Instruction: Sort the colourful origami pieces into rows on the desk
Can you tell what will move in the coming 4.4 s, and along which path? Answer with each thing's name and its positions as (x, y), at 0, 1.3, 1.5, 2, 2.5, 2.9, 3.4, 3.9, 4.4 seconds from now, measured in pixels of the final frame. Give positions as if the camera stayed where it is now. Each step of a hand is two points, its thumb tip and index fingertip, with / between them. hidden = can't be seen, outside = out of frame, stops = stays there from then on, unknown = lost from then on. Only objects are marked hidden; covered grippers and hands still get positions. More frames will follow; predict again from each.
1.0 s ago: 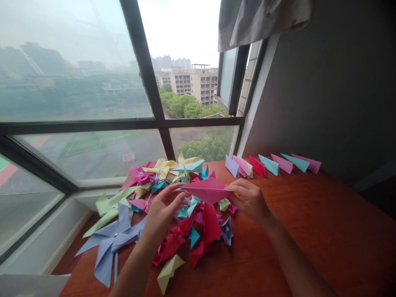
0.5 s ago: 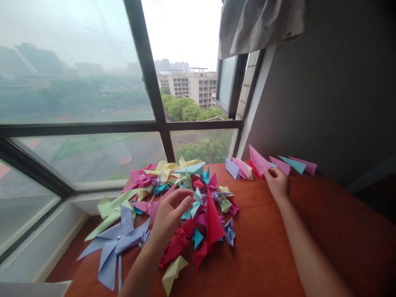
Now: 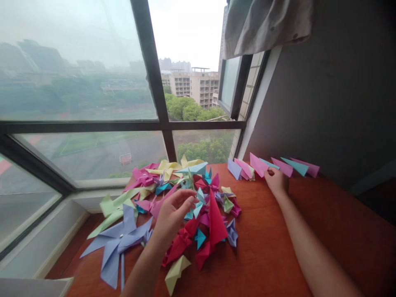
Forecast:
red paper airplane: (216, 221) (216, 221) (217, 220) (232, 208) (234, 217) (230, 216) (223, 199) (218, 197) (256, 165)
left hand: (197, 197)/(197, 196) (202, 201)/(203, 200) (203, 202)/(204, 200) (202, 199)/(202, 197) (208, 205)/(208, 203) (206, 205)/(206, 204) (200, 196)/(200, 195) (198, 197)/(196, 198) (198, 196)/(197, 194)
right hand: (266, 172)/(265, 172) (219, 208)/(217, 194) (218, 210)/(215, 194) (227, 196)/(221, 197) (221, 210)/(218, 206) (224, 212)/(218, 207) (230, 200)/(228, 194) (233, 197)/(233, 199) (265, 175)/(264, 176)

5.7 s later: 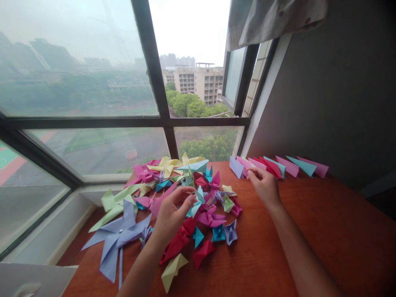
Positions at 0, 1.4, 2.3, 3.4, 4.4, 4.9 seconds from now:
pink paper airplane: (160, 202) (165, 200) (165, 189) (216, 189) (226, 207) (228, 206)
left hand: (196, 196)/(196, 193) (160, 196)/(161, 194) (161, 190)/(160, 191) (215, 204)/(214, 205) (203, 205)/(206, 207) (204, 209)/(206, 206)
right hand: (249, 172)/(247, 171) (232, 187)/(229, 188) (232, 187)/(229, 187) (218, 204)/(212, 200) (234, 199)/(231, 205) (235, 200)/(230, 201)

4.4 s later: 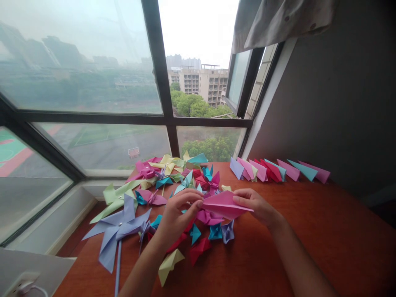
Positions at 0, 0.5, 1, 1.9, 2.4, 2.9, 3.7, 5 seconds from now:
pink paper airplane: (224, 205) (226, 203) (218, 192) (264, 163) (295, 165) (289, 167) (292, 169) (292, 169)
light blue paper airplane: (198, 160) (198, 160) (198, 160) (198, 160) (198, 160) (198, 160) (198, 160) (207, 149)
left hand: (201, 202)/(204, 204) (203, 206)/(204, 203) (195, 197)/(194, 195) (197, 198)/(198, 194) (199, 202)/(201, 198) (198, 202)/(201, 198) (200, 200)/(203, 199) (200, 151)/(201, 150)
right hand: (232, 198)/(229, 204) (233, 199)/(228, 200) (242, 191)/(235, 182) (272, 173)/(270, 174) (301, 173)/(300, 177) (296, 173)/(294, 170) (230, 185)/(227, 186) (238, 183)/(234, 183)

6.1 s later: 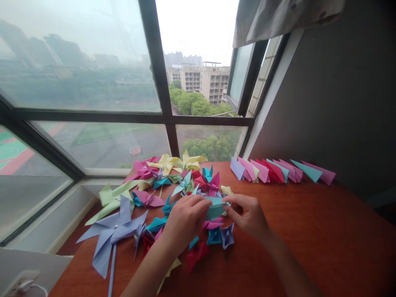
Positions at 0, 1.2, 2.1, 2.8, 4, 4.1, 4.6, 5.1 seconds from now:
light blue paper airplane: (214, 208) (214, 194) (213, 195) (216, 204) (316, 163) (311, 162) (307, 168) (303, 171)
left hand: (207, 207)/(212, 207) (193, 192)/(192, 190) (194, 195)/(193, 192) (207, 207)/(212, 209) (195, 197)/(196, 195) (195, 196)/(196, 194) (195, 197)/(196, 195) (193, 195)/(194, 193)
right hand: (225, 207)/(222, 204) (233, 196)/(230, 196) (232, 196)/(228, 196) (217, 209)/(212, 207) (329, 175)/(328, 173) (323, 173)/(322, 171) (317, 174)/(315, 173) unknown

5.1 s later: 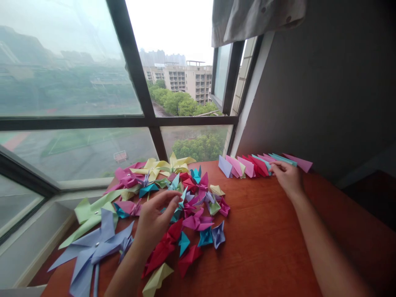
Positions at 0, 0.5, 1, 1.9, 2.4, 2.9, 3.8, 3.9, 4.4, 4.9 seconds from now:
lavender paper crane: (209, 197) (209, 197) (209, 197) (209, 197) (209, 197) (207, 200) (203, 194) (201, 198) (199, 201) (204, 205)
left hand: (180, 200)/(181, 197) (178, 201)/(181, 199) (180, 205)/(185, 204) (189, 210)/(192, 211) (188, 211)/(192, 211) (193, 210)/(195, 213) (196, 209)/(195, 200) (198, 211)/(197, 201) (189, 207)/(193, 205) (197, 210)/(200, 214)

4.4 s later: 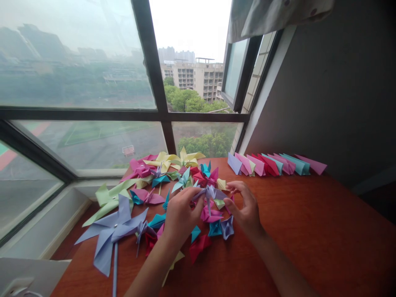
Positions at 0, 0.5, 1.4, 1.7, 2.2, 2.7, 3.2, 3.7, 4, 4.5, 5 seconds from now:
lavender paper crane: (210, 193) (214, 197) (218, 198) (217, 196) (218, 195) (214, 194) (220, 192) (248, 186) (250, 186) (247, 186) (245, 183)
left hand: (201, 197)/(205, 196) (209, 200)/(211, 204) (215, 203)/(212, 208) (214, 202)/(211, 206) (212, 199)/(208, 203) (208, 196)/(204, 202) (211, 197)/(208, 203) stops
right hand: (225, 199)/(225, 190) (222, 196)/(218, 199) (234, 191)/(236, 198) (234, 189)/(234, 192) (235, 189)/(236, 190) (232, 190)/(231, 192) (237, 187)/(235, 191) (258, 183)/(259, 186) (266, 180)/(266, 180) (250, 189)/(253, 188) (252, 185)/(251, 184)

